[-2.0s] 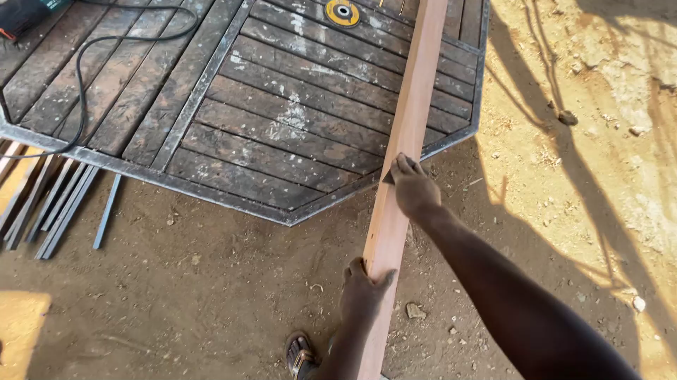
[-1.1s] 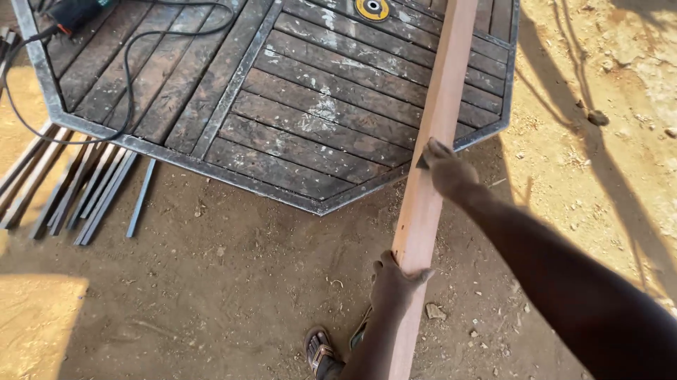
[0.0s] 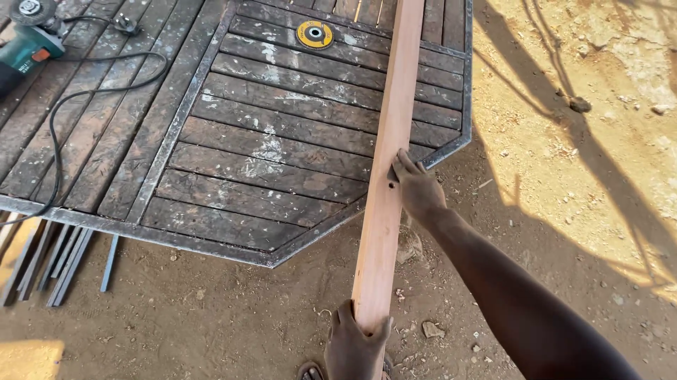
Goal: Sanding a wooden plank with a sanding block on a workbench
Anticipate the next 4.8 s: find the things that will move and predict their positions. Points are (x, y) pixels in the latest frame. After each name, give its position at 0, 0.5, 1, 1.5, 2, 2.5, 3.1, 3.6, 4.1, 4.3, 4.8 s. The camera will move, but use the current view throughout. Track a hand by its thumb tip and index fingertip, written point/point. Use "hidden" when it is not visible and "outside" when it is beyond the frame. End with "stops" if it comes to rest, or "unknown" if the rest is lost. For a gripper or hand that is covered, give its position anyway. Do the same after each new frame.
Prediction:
long wooden plank: (395, 137) (404, 136) (398, 156) (396, 169) (389, 178) (386, 177) (390, 171) (401, 129) (404, 107) (403, 102) (397, 110)
dark folded sandpaper: (396, 172) (401, 174) (405, 242) (398, 268) (384, 264) (390, 268) (387, 320) (409, 244) (418, 209) (404, 145) (401, 162)
left hand: (389, 319)/(354, 306) (391, 315)/(356, 306) (393, 319)/(359, 308) (403, 360)/(363, 345) outside/(361, 366) (400, 378)/(363, 369) (383, 366)/(357, 363) (408, 322)/(399, 329) (414, 261)/(382, 266) (412, 263)/(398, 270) (413, 262)/(400, 272)
right hand: (401, 183)/(394, 156) (404, 183)/(403, 155) (425, 265)/(399, 228) (398, 295)/(391, 255) (388, 283)/(378, 250) (409, 290)/(384, 255) (386, 346)/(383, 305) (406, 267)/(400, 235) (424, 237)/(404, 203) (412, 164)/(396, 139) (417, 174)/(390, 154)

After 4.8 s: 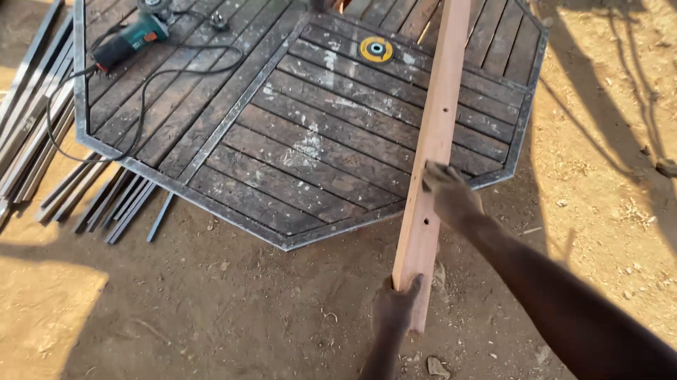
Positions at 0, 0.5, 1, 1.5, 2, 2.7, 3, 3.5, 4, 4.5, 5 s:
long wooden plank: (438, 127) (440, 123) (435, 131) (439, 133) (446, 149) (441, 161) (440, 161) (446, 142) (459, 139) stops
dark folded sandpaper: (432, 177) (437, 189) (429, 209) (427, 247) (431, 265) (434, 283) (430, 319) (429, 308) (455, 283) (437, 335) (439, 349)
left hand: (422, 277)/(408, 285) (424, 276)/(404, 285) (422, 278)/(406, 287) (407, 271)/(401, 283) (405, 276)/(419, 292) (391, 288)/(416, 307) (392, 290)/(419, 308) (393, 266)/(400, 273) (443, 298)/(413, 289) (436, 295)/(409, 285) (437, 293)/(410, 278)
right hand: (446, 192)/(422, 168) (430, 205)/(429, 177) (434, 229)/(420, 199) (429, 281)/(410, 251) (429, 297)/(420, 268) (430, 315)/(420, 287) (419, 346)/(416, 315) (427, 344)/(422, 317) (456, 275)/(441, 274) (438, 332)/(433, 328) (441, 338)/(434, 346)

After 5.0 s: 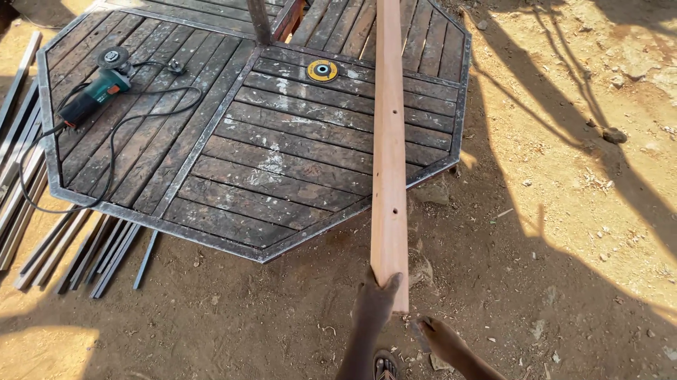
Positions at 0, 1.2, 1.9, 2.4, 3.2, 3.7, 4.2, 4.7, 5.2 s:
long wooden plank: (389, 132) (382, 42) (377, 72) (402, 96) (445, 74) (441, 64) (473, 54) (471, 57) (469, 60)
dark folded sandpaper: (421, 332) hidden (462, 184) (507, 98) (573, 90) (529, 21) (528, 38) (520, 25) (511, 37)
left hand: (398, 274)/(376, 267) (375, 108)/(359, 82) (351, 156)/(332, 118) (389, 140)/(361, 109) (474, 63)/(452, 64) (467, 38)/(445, 47) (487, 31)/(481, 45) stops

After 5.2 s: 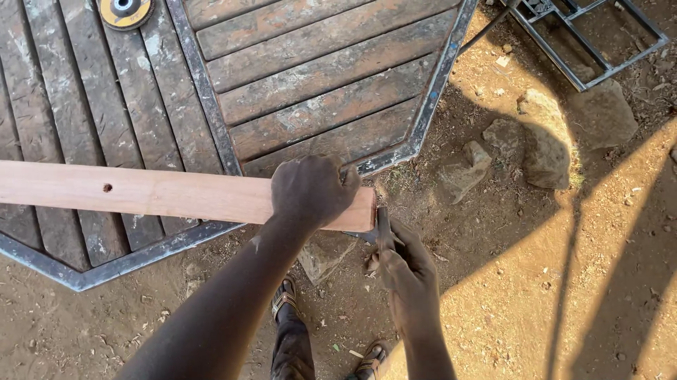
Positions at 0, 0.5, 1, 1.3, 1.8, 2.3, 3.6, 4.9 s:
long wooden plank: (175, 194) (178, 195) (182, 198) (176, 195) (180, 196) (181, 196) (192, 196) (186, 199)
dark folded sandpaper: (384, 232) (387, 228) (394, 238) (387, 243) (390, 210) (392, 250) (395, 245) (395, 240)
left hand: (355, 168)/(335, 183) (356, 167)/(336, 181) (353, 178)/(334, 195) (346, 189)/(336, 200) (349, 192)/(337, 204) (347, 194)/(336, 203) (350, 192)/(337, 204) (352, 194)/(340, 207)
right hand: (386, 256)/(384, 224) (389, 236)/(388, 204) (395, 241)/(398, 207) (386, 244)/(378, 229) (383, 211)/(375, 187) (386, 254)/(375, 234) (380, 285)/(379, 229) (394, 274)/(377, 229)

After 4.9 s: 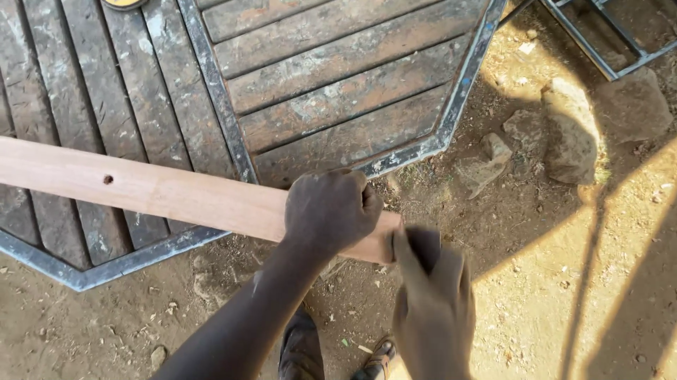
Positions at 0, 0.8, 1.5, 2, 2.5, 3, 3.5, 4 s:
long wooden plank: (185, 197) (191, 197) (190, 198) (192, 195) (204, 192) (207, 193) (233, 195) (235, 184)
dark folded sandpaper: (420, 246) (421, 270) (427, 232) (424, 253) (430, 206) (454, 210) (445, 355) (450, 284)
left hand: (371, 192)/(356, 206) (368, 191)/(354, 201) (375, 185)/(354, 197) (367, 171)/(352, 189) (374, 169)/(355, 187) (376, 176)/(356, 184) (391, 246)/(377, 193) (382, 152)/(356, 175)
right hand: (418, 284)/(400, 234) (411, 315)/(399, 254) (416, 266)/(406, 217) (417, 295)/(403, 240) (418, 238)/(411, 193) (433, 224)/(440, 180) (435, 368)/(438, 337) (424, 305)/(430, 273)

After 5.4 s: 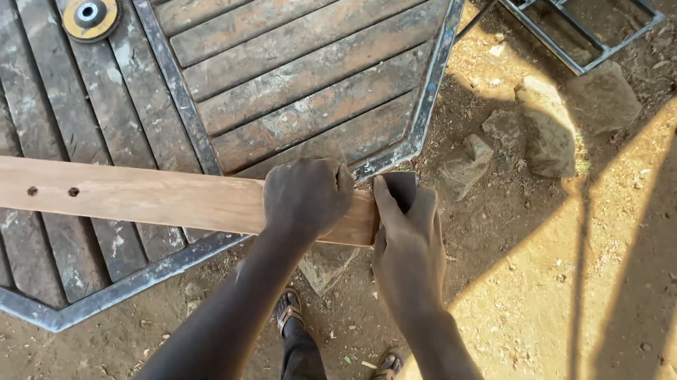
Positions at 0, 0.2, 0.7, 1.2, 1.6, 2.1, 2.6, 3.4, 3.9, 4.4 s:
long wooden plank: (169, 198) (168, 199) (165, 201) (165, 201) (164, 201) (155, 200) (160, 201) stops
dark folded sandpaper: (398, 191) (399, 218) (395, 227) (416, 211) (388, 199) (387, 207) (386, 220) (390, 226) (386, 227) (392, 225)
left hand: (346, 166)/(329, 191) (347, 171)/(333, 194) (347, 174)/(330, 192) (344, 175)/(330, 192) (342, 177)/(335, 188) (344, 178)/(334, 200) (343, 187)/(334, 199) stops
right hand: (377, 222)/(383, 182) (387, 249)/(383, 206) (389, 268)/(377, 217) (417, 215)/(417, 183) (380, 200)/(374, 187) (392, 207)/(380, 202) (389, 217)/(382, 237) (388, 229)/(375, 229) (381, 231)/(372, 218) (390, 229)/(383, 221)

